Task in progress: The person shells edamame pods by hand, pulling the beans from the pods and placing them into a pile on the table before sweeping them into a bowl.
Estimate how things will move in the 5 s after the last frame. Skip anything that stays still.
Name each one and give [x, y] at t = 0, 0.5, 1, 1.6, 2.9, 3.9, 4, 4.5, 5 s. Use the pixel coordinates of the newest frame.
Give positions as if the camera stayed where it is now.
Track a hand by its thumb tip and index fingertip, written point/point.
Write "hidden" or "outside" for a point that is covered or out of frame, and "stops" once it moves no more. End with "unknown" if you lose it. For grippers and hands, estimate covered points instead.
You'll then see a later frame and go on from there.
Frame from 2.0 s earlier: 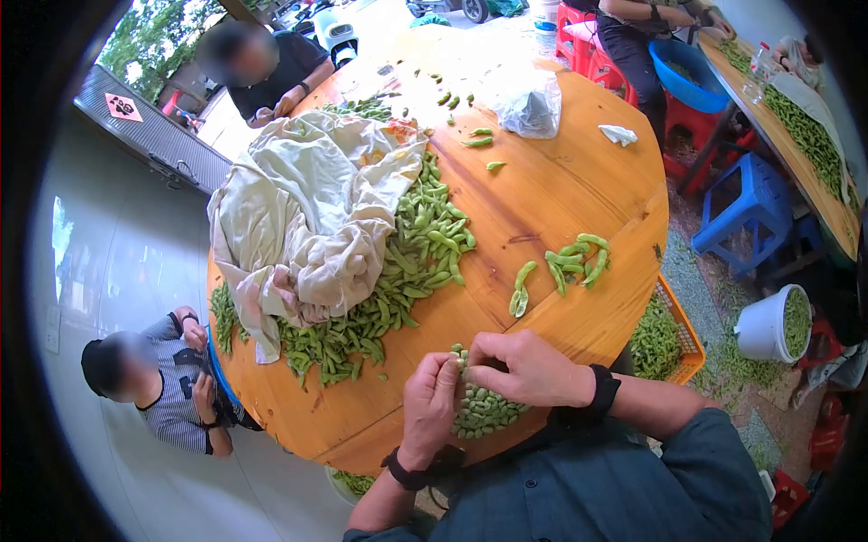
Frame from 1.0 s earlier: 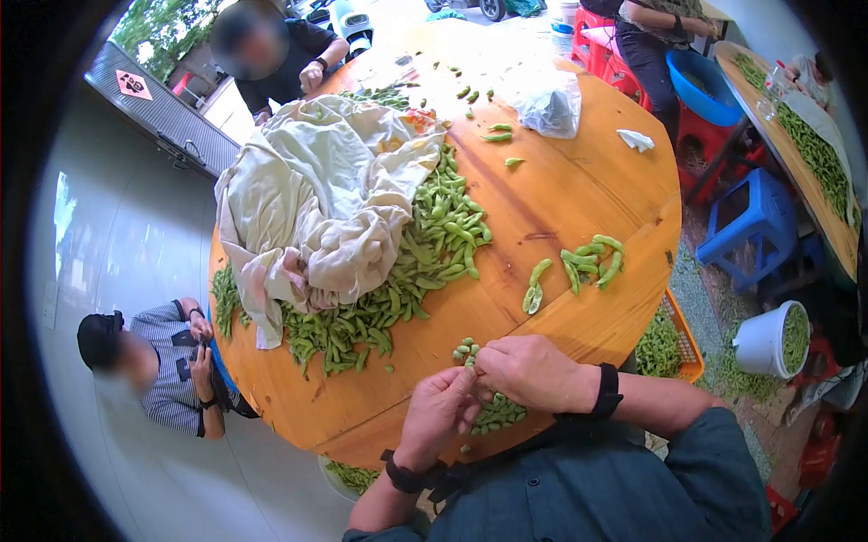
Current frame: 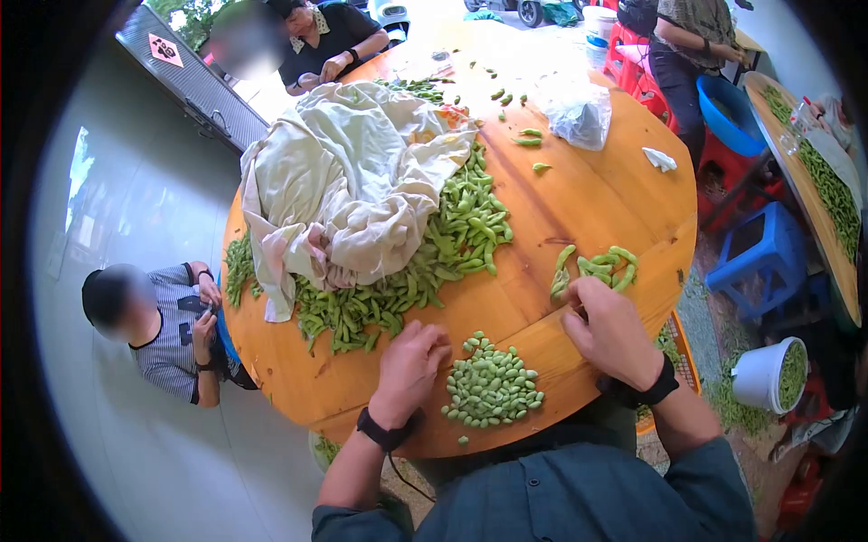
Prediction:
small black knife: hidden hidden hidden [744, 336] [582, 320] [580, 309] [596, 315] [583, 367] [573, 400]
pile of shelled beans: [491, 385] [491, 385] [491, 385] [491, 385] [491, 385] [491, 385] [491, 385] [503, 380] [516, 389]
left hand: [444, 348]/[441, 342] [525, 289]/[523, 286] [580, 298]/[579, 258] [707, 345]/[711, 316] [425, 302]/[422, 295] [500, 434]/[446, 378] [506, 429]/[448, 378] [523, 402]/[478, 346] [521, 394]/[507, 358]
right hand: [570, 315]/[573, 299] [618, 326]/[614, 319] [652, 304]/[666, 267] [740, 336]/[744, 315] [574, 323]/[567, 316] [579, 309]/[573, 296] [585, 319]/[585, 306] [590, 419]/[592, 409] [558, 406]/[559, 394]

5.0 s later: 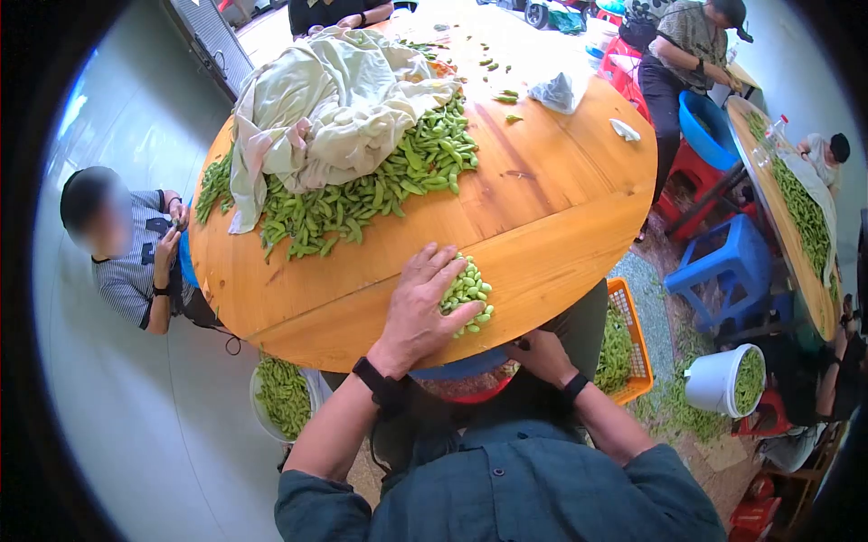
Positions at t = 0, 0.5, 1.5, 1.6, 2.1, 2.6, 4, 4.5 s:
small black knife: [523, 344] [543, 381] [539, 380] [538, 380] [536, 379] [530, 372] [478, 250] [474, 241]
pile of shelled beans: [467, 294] [489, 330] [496, 353] [499, 355] [522, 354] [522, 354] hidden hidden
blue plastic basin: [464, 367] [492, 369] [497, 368] [495, 369] [499, 364] [468, 375] hidden hidden
left hand: [471, 304]/[460, 263] [481, 357]/[487, 330] [502, 302]/[494, 263] [504, 313]/[504, 277] [492, 379]/[507, 373] [394, 322]/[401, 313] [445, 251]/[448, 250] [450, 253]/[449, 251]
right hand: [507, 347]/[510, 338] [528, 388]/[534, 378] [527, 387]/[532, 376] [527, 386]/[531, 375] [524, 386]/[528, 374] [517, 379]/[523, 368] [471, 249]/[468, 248] [473, 243]/[472, 239]

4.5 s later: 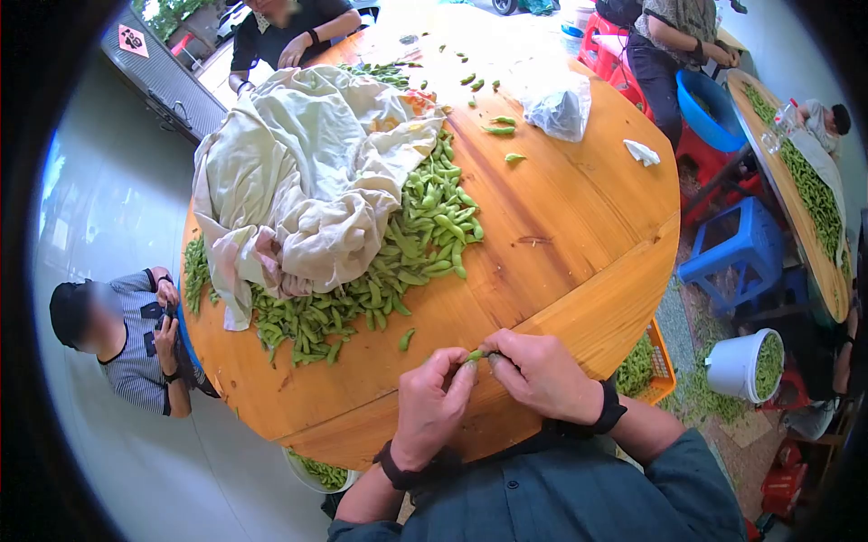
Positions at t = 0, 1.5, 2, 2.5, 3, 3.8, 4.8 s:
small black knife: [494, 354] [499, 362] [498, 359] [503, 352] [496, 357] [562, 290] [490, 365]
green edamame pod: [475, 355] [478, 362] [467, 363] [468, 367] [470, 369] [538, 301] [543, 292]
green edamame pod: [406, 339] [406, 339] [406, 339] [406, 339] [406, 339] [404, 341] [476, 370]
left hand: [469, 366]/[467, 361] [473, 366]/[472, 364] [455, 354]/[473, 358] [457, 354]/[471, 361] [469, 360]/[481, 362] [401, 350]/[394, 340] [472, 374]/[469, 370]
right hand: [494, 357]/[491, 349] [494, 367]/[494, 364] [488, 366]/[487, 368] [481, 364]/[478, 352] [482, 362]/[494, 353] [555, 293]/[555, 284] [498, 372]/[489, 357]

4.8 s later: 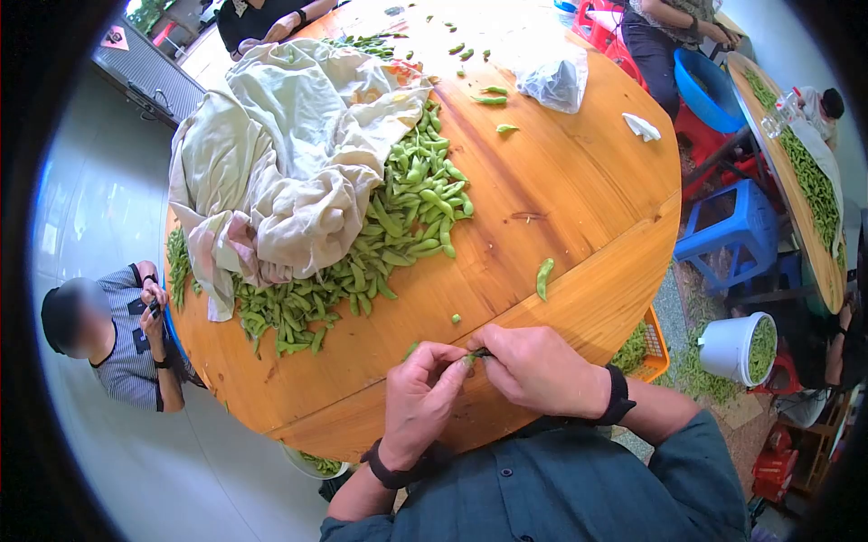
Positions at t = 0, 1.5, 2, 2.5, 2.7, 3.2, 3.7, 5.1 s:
small black knife: [483, 352] [491, 352] [497, 347] [491, 348] [511, 327] [558, 275] hidden [484, 353]
green edamame pod: [468, 358] [469, 357] [465, 360] [473, 346] [488, 333] [526, 299] [561, 265] [561, 265]
short green edamame pod: [411, 350] [411, 350] [411, 350] hidden hidden hidden [415, 353] [464, 360]
left hand: [464, 362]/[460, 358] [460, 353]/[465, 353] [449, 345]/[465, 350] [460, 346]/[470, 351] [446, 334]/[444, 332] [429, 343]/[430, 329] [418, 362]/[408, 351] [453, 359]/[454, 356]
right hand: [491, 360]/[481, 344] [486, 357]/[483, 350] [477, 360]/[480, 348] [479, 353]/[480, 342] [503, 306]/[512, 299] [555, 285]/[557, 265] [482, 351]/[479, 341] [480, 356]/[478, 350]

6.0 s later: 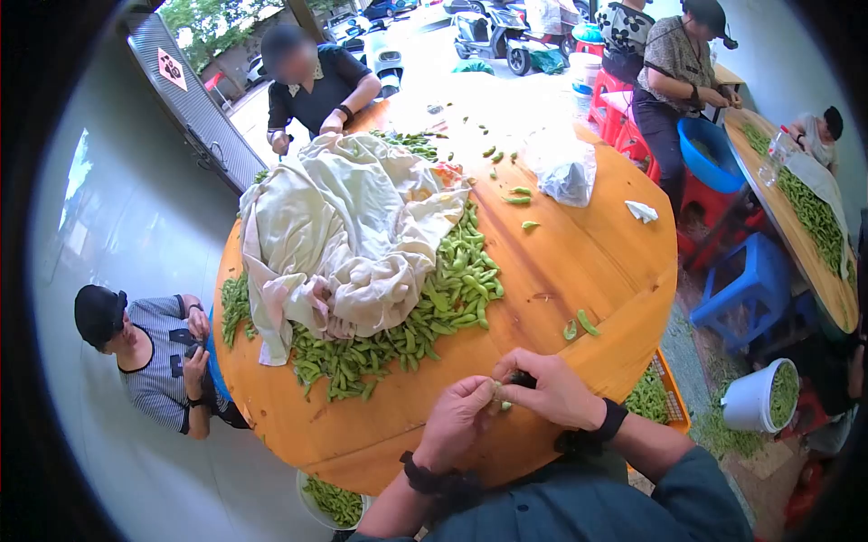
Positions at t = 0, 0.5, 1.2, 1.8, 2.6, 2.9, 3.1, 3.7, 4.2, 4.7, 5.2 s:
small black knife: [521, 379] [512, 379] [530, 367] [544, 357] [528, 367] [523, 372] [523, 374] [524, 383] [542, 406] [511, 383] [516, 382]
green edamame pod: hidden hidden hidden hidden [507, 367] [511, 373] [507, 382] [505, 384] [500, 388] [485, 386] [493, 383]
left hand: [484, 377]/[498, 382] [496, 372]/[507, 384] [503, 381]/[497, 373] [472, 320]/[463, 323] [497, 373]/[498, 369] [502, 379]/[497, 373] [493, 380]/[495, 379] [497, 394]/[497, 383] [487, 381]/[496, 383] [479, 393]/[480, 393] [477, 392]/[474, 386]
right hand: [499, 387]/[503, 378] [503, 387]/[517, 376] [561, 329]/[565, 318] [545, 357]/[538, 351] [520, 369]/[512, 369] [517, 373]/[511, 366] [517, 380]/[514, 373] [516, 384]/[514, 381] [510, 384]/[506, 392] [499, 387]/[503, 378] [498, 386]/[504, 369]

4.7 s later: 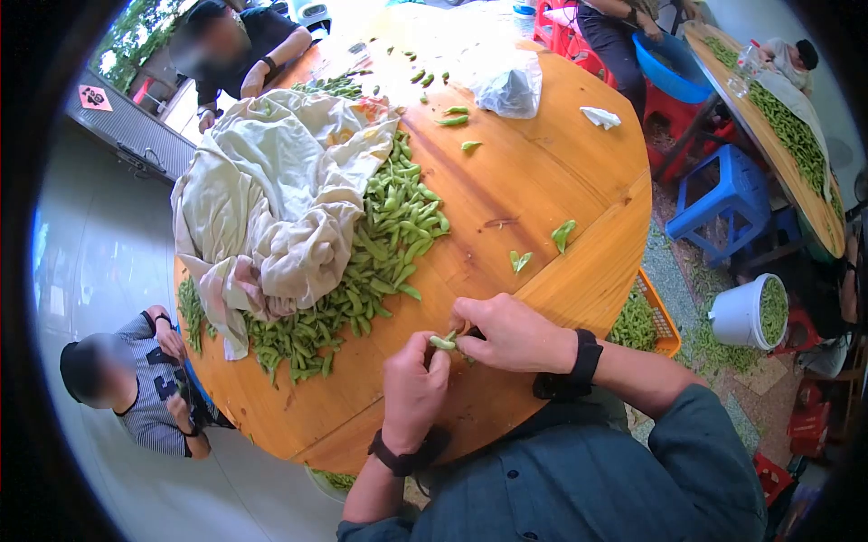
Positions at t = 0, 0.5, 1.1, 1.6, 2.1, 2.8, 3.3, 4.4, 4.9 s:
small black knife: [473, 332] [478, 331] [488, 327] [511, 353] [485, 326] [489, 318] [492, 313] [483, 336] [487, 331]
green edamame pod: [443, 341] [451, 337] [461, 335] [464, 336] [461, 333] [535, 231] [543, 237] stops
green edamame pod: hidden hidden hidden hidden hidden hidden [432, 313] [462, 347] [463, 342]
left hand: [441, 349]/[442, 348] [438, 349]/[433, 341] [452, 352]/[443, 346] [454, 346]/[462, 341] [455, 340]/[456, 333] [414, 313]/[414, 298] [423, 319]/[425, 317] [449, 344]/[458, 349] [461, 350]/[454, 341]
right hand: [460, 339]/[464, 327] [458, 340]/[463, 317] [464, 337]/[470, 346] [468, 337]/[466, 345] [467, 330]/[470, 328] [542, 265]/[527, 246] [490, 316]/[474, 303] [476, 338]/[470, 331] [477, 334]/[473, 331]

